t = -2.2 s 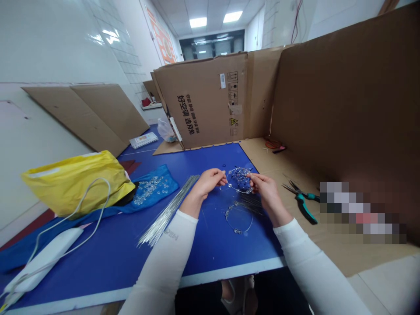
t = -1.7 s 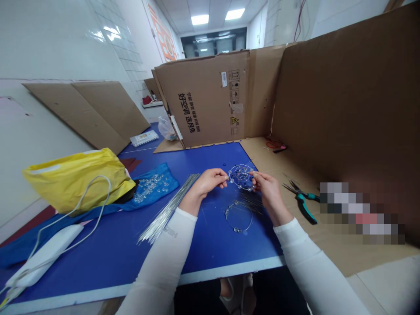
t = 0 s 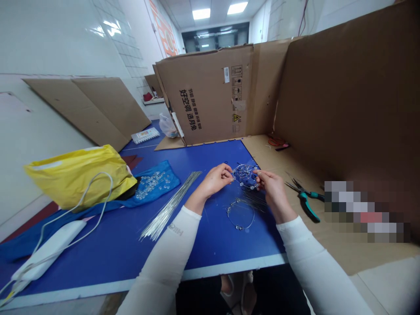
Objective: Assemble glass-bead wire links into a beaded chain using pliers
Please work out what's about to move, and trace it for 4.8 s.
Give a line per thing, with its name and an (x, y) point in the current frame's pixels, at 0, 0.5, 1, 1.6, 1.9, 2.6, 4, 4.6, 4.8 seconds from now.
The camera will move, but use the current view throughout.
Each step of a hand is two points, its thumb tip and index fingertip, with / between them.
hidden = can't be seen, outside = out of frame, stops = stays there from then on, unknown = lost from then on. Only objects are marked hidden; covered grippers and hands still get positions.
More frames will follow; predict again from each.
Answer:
wire loop with glass beads: (245, 176) (246, 176) (244, 176) (230, 183) (224, 184) (222, 185) (226, 181) (224, 187) (225, 188)
left hand: (232, 180)/(233, 174) (233, 178)/(232, 173) (236, 176)/(234, 175) (222, 185)/(219, 185) (220, 187)/(216, 186) (219, 188)/(218, 187) (214, 186)/(212, 185) (213, 184)/(215, 189) (214, 185)/(216, 190)
right hand: (255, 172)/(253, 172) (254, 172)/(253, 173) (252, 173)/(250, 174) (242, 177)/(241, 173) (225, 192)/(221, 191) (225, 195)/(221, 197) (239, 180)/(239, 182) (238, 183)/(237, 183) (238, 183)/(238, 184)

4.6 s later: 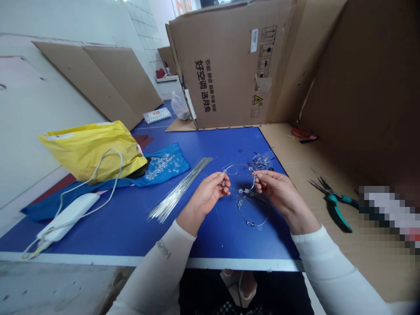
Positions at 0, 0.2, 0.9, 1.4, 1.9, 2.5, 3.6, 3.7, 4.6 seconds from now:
wire loop with glass beads: (238, 178) (239, 179) (237, 177) (242, 181) (244, 180) (245, 179) (244, 184) (244, 183) (246, 180)
left hand: (227, 173)/(228, 179) (228, 174)/(228, 180) (225, 172)/(227, 178) (227, 178)/(232, 181) (230, 182)/(232, 179) (233, 181)/(235, 180) (232, 179)/(233, 182) (231, 178)/(233, 182) (235, 188)/(235, 182)

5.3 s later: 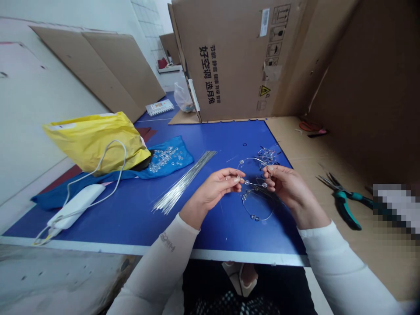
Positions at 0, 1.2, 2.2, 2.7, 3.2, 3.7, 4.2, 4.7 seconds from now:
left hand: (241, 179)/(243, 175) (240, 177)/(237, 168) (240, 177)/(236, 173) (240, 177)/(236, 173) (241, 178)/(240, 177) stops
right hand: (265, 169)/(265, 171) (264, 168)/(263, 172) (248, 181)/(238, 183) (248, 181)/(241, 184) (251, 181)/(243, 185) (251, 180)/(244, 184) (248, 181)/(244, 185) (247, 182)/(244, 185)

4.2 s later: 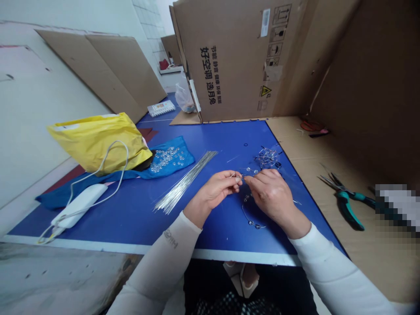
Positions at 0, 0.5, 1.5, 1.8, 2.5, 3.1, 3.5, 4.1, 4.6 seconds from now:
wire loop with glass beads: (247, 175) (247, 174) (246, 170) (242, 167) (248, 163) (247, 162) (246, 164) (252, 168) (251, 170)
left hand: (242, 181)/(241, 179) (243, 182)/(241, 178) (239, 174)/(237, 172) (236, 171)/(232, 170) (239, 172)/(233, 171) (237, 171)/(232, 170) (236, 171)/(232, 169) (239, 175)/(235, 172) (239, 175)/(234, 172)
right hand: (249, 181)/(245, 185) (248, 182)/(245, 185) (250, 183)/(243, 185) (256, 175)/(249, 167) (264, 164)/(259, 165) (268, 165)/(264, 165) (260, 169)/(255, 177) (269, 162)/(269, 169) (268, 162)/(268, 166)

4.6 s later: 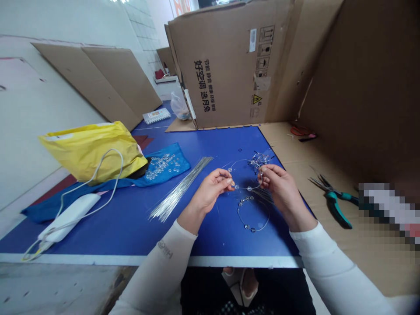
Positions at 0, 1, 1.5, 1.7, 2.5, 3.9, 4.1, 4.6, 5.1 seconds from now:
wire loop with glass beads: (245, 174) (245, 177) (247, 179) (248, 180) (248, 179) (233, 166) stops
wire loop with glass beads: (253, 214) (253, 214) (253, 214) (253, 214) (253, 214) (253, 214) (248, 217) (236, 224) (236, 224)
left hand: (233, 180)/(229, 177) (238, 183)/(232, 181) (239, 185)/(233, 182) (238, 186)/(234, 183) (236, 183)/(232, 181) (223, 173)/(219, 170) stops
right hand: (260, 166)/(261, 170) (261, 168)/(258, 170) (261, 166)/(258, 171) (260, 168)/(260, 172) (261, 166)/(255, 172) (253, 198)/(250, 199) (251, 200)/(247, 201) (254, 192)/(248, 193) (266, 200)/(265, 203)

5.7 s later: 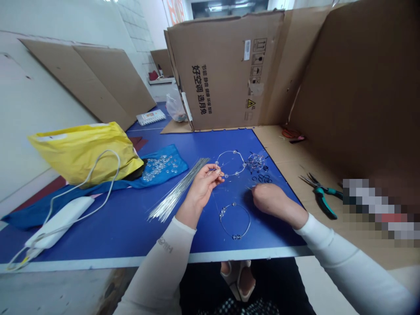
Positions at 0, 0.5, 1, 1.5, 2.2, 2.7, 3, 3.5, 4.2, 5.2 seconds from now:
wire loop with glass beads: (231, 164) (230, 163) (229, 163) (230, 163) (230, 164) (230, 163) (231, 164) (236, 169) (238, 169) (239, 171)
short thin metal wire: hidden hidden hidden hidden (261, 195) (257, 160) (254, 159) (253, 162) stops
left hand: (222, 171)/(218, 168) (221, 170)/(217, 168) (221, 169)/(216, 168) (221, 170)/(216, 168) (222, 170)/(217, 168) (222, 170)/(217, 168) (223, 171)/(218, 169) (228, 174)/(224, 174) (228, 173)/(225, 172) (226, 169)/(227, 171)
right hand: (258, 196)/(257, 200) (260, 194)/(260, 200) (261, 201)/(261, 205) (262, 202)/(262, 207) (269, 200)/(263, 201) (259, 164)/(257, 162) (255, 158)/(256, 161) (257, 162)/(255, 162) (254, 161)/(250, 162) (251, 164)/(251, 169)

